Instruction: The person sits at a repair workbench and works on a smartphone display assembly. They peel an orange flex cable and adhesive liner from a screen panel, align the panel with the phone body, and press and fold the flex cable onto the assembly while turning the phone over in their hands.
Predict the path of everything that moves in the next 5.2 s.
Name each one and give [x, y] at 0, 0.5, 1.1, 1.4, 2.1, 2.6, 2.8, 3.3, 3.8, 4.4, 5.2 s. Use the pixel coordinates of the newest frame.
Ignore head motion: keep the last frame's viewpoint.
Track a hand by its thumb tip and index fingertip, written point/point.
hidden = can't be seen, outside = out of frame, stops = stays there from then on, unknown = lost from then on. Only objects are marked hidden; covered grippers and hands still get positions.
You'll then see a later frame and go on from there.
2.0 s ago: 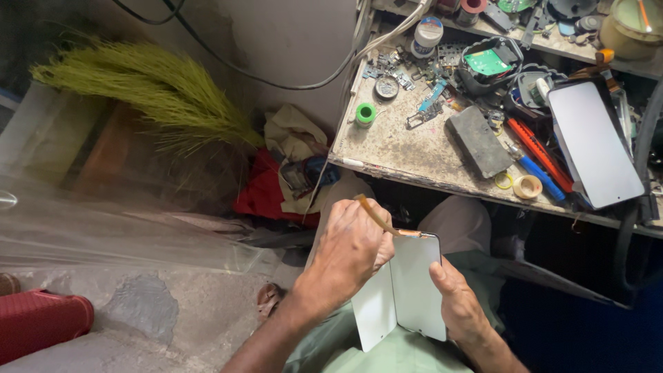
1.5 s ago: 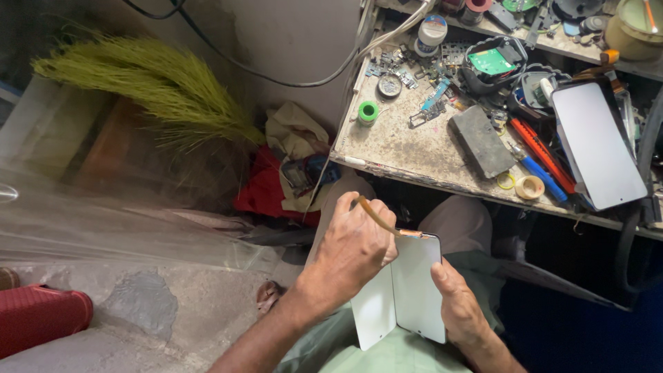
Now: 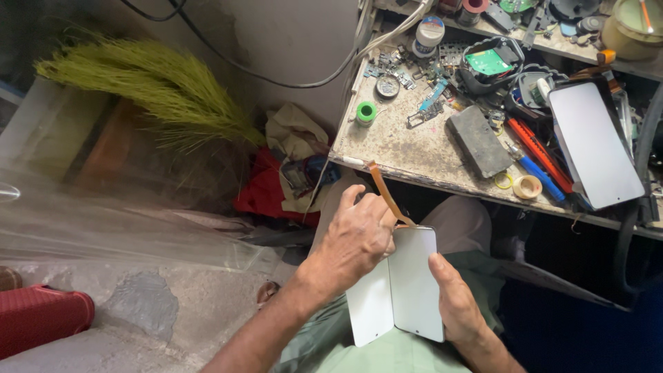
phone display panel with orange flex cable: [415, 282] [416, 279] [415, 281] [414, 283] [413, 286] [414, 271] [414, 266] [403, 276] [403, 285] [405, 285] [409, 288]
white liner sheet with green back: [370, 295] [366, 291] [368, 293] [369, 295] [368, 299] [365, 275] [363, 280] [359, 289] [364, 297] [367, 299] [378, 304]
left hand: [389, 233]/[393, 221] [391, 233]/[389, 217] [387, 235]/[380, 225] [389, 233]/[384, 225] [386, 242]/[385, 226] [379, 232]/[370, 198] [364, 262]/[387, 206] [356, 264]/[398, 221] [322, 238]/[401, 231] [384, 231]/[427, 220] [391, 245]/[424, 262]
right hand: [434, 257]/[403, 249] [438, 252]/[403, 250] [437, 256]/[404, 251] [435, 260]/[404, 251] [429, 262]/[401, 249] [434, 245]/[408, 234] [435, 238]/[415, 226] [416, 256]/[428, 242] [410, 254]/[402, 238] [411, 252]/[418, 237] [411, 256]/[411, 240]

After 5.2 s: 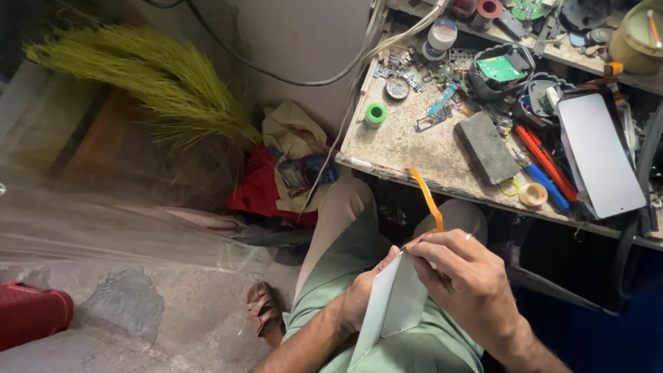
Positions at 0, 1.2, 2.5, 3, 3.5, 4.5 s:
phone display panel with orange flex cable: [410, 293] [411, 294] [411, 290] [422, 276] [416, 246] [395, 236]
white liner sheet with green back: [377, 309] [387, 315] [391, 314] [400, 317] [396, 308] hidden
left hand: [391, 249]/[424, 267] [411, 254]/[445, 248] [404, 255]/[433, 242] [417, 261]/[443, 240] [401, 252]/[420, 214] [404, 273]/[386, 204]
right hand: [415, 261]/[416, 246] [431, 273]/[431, 253] [414, 263]/[428, 250] [419, 275]/[434, 253] [429, 267]/[427, 261] [409, 259]/[403, 263]

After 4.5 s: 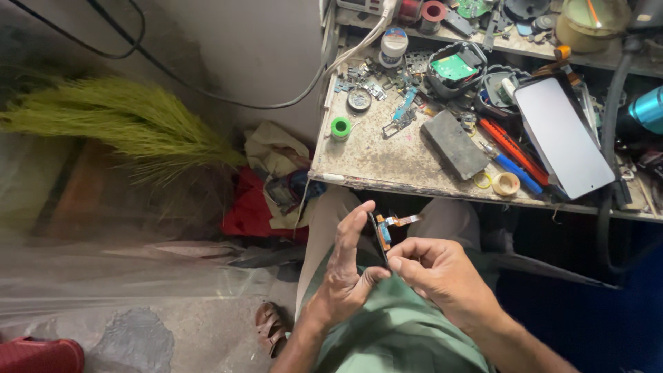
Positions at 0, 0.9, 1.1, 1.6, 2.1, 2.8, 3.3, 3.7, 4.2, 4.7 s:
phone display panel with orange flex cable: [379, 240] [390, 255] [396, 261] [400, 266] [391, 257] [341, 242] [331, 234] [340, 232] [308, 215] [304, 234]
white liner sheet with green back: hidden hidden hidden [409, 319] [399, 318] [357, 293] [312, 287] [314, 285] [319, 259] [299, 293]
silvery gray backlight layer: hidden hidden hidden hidden [400, 269] [407, 248] [441, 265] [445, 276] [459, 288] hidden
left hand: [391, 277]/[363, 211] [395, 288]/[378, 231] [401, 296]/[379, 235] [403, 301]/[379, 232] [392, 292]/[360, 218] [318, 254]/[301, 194] [265, 189]/[299, 185] [263, 190]/[285, 207] [217, 200]/[268, 184] [221, 211]/[264, 198]
right hand: [396, 261]/[392, 266] [393, 274]/[397, 282] [399, 279]/[401, 286] [405, 283]/[401, 286] [413, 272]/[406, 275] [447, 266]/[430, 268] [508, 293]/[498, 293] [509, 317]/[502, 318] [508, 322]/[498, 319] [605, 246]/[592, 242]

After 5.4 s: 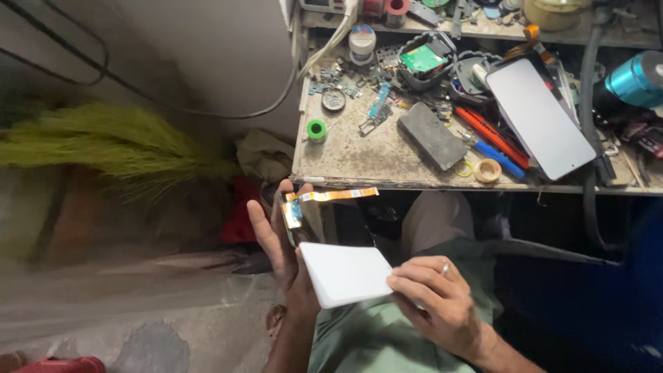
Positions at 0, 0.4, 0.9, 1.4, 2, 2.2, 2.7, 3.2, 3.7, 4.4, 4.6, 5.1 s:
phone display panel with orange flex cable: [331, 221] [313, 218] [302, 232] [314, 232] [312, 235] [312, 237] [311, 236] [312, 236] [306, 235] [297, 228] [288, 230] [299, 231]
white liner sheet with green back: [347, 274] [413, 226] [539, 237] hidden hidden hidden hidden hidden hidden hidden hidden hidden
left hand: [301, 246]/[249, 205] [267, 243]/[237, 197] [233, 246]/[233, 186] [243, 249]/[244, 179] [242, 258]/[239, 182] [241, 258]/[239, 182] [241, 258]/[239, 182] [239, 256]/[239, 179] [233, 251]/[235, 182] [234, 254]/[222, 182] [223, 258]/[210, 183] [243, 259]/[220, 186]
right hand: [389, 291]/[394, 272] [444, 264]/[447, 258] [560, 260]/[561, 254] [426, 264]/[412, 265] [383, 273]/[380, 248] [381, 271]/[380, 248] [378, 270]/[386, 257] [378, 268]/[380, 255] [376, 272]/[382, 259] [379, 313]/[383, 303] [385, 314]/[393, 305] [369, 275]/[377, 264]

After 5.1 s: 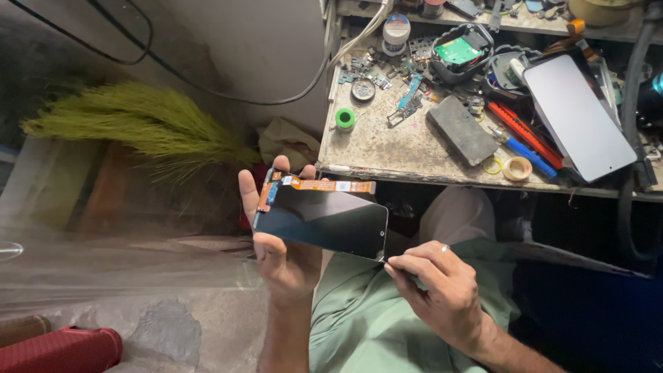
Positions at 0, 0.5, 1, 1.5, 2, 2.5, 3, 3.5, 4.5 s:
phone display panel with orange flex cable: [322, 219] [327, 219] [330, 216] [312, 217] [319, 219] [342, 222] [342, 230] [322, 227] [454, 226]
left hand: [269, 240]/[247, 170] [270, 250]/[245, 173] [290, 254]/[247, 179] [243, 238]/[236, 171] [246, 232]/[245, 169] [264, 229]/[269, 170] [271, 235]/[280, 177] [251, 237]/[256, 177] [385, 185]/[413, 138]
right hand: [387, 268]/[397, 257] [382, 285]/[389, 283] [379, 326]/[390, 321] [447, 266]/[452, 248] [448, 253]/[450, 243] [470, 245]/[461, 237] [553, 249]/[560, 225] [580, 225]/[598, 208] [626, 241]/[495, 225]

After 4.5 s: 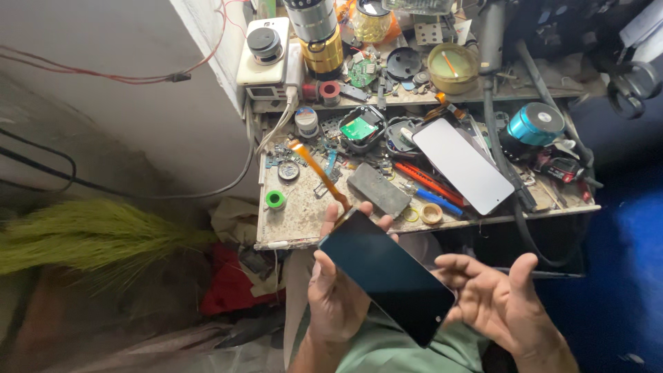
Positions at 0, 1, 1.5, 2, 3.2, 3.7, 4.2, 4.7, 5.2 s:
phone display panel with orange flex cable: [386, 277] [347, 303] [334, 300] [335, 297] [312, 309] [310, 308] [322, 304] [335, 321] [332, 329]
white backlight panel with dark rim: [463, 166] [463, 166] [467, 164] [470, 166] [391, 266] [387, 271] [365, 290] [351, 331] [345, 348]
left hand: [315, 254]/[337, 202] [271, 290]/[309, 244] [260, 287]/[297, 244] [263, 285]/[294, 242] [290, 282]/[293, 252] [299, 283]/[293, 250] [317, 285]/[308, 235] [344, 308]/[332, 252] [348, 319]/[333, 257]
right hand: [531, 255]/[432, 261] [460, 210]/[515, 152] [466, 216]/[521, 163] [470, 211]/[530, 164] [415, 303]/[456, 243] [417, 308]/[453, 245] [404, 334]/[419, 267] [347, 277]/[337, 266] [361, 286]/[346, 280]

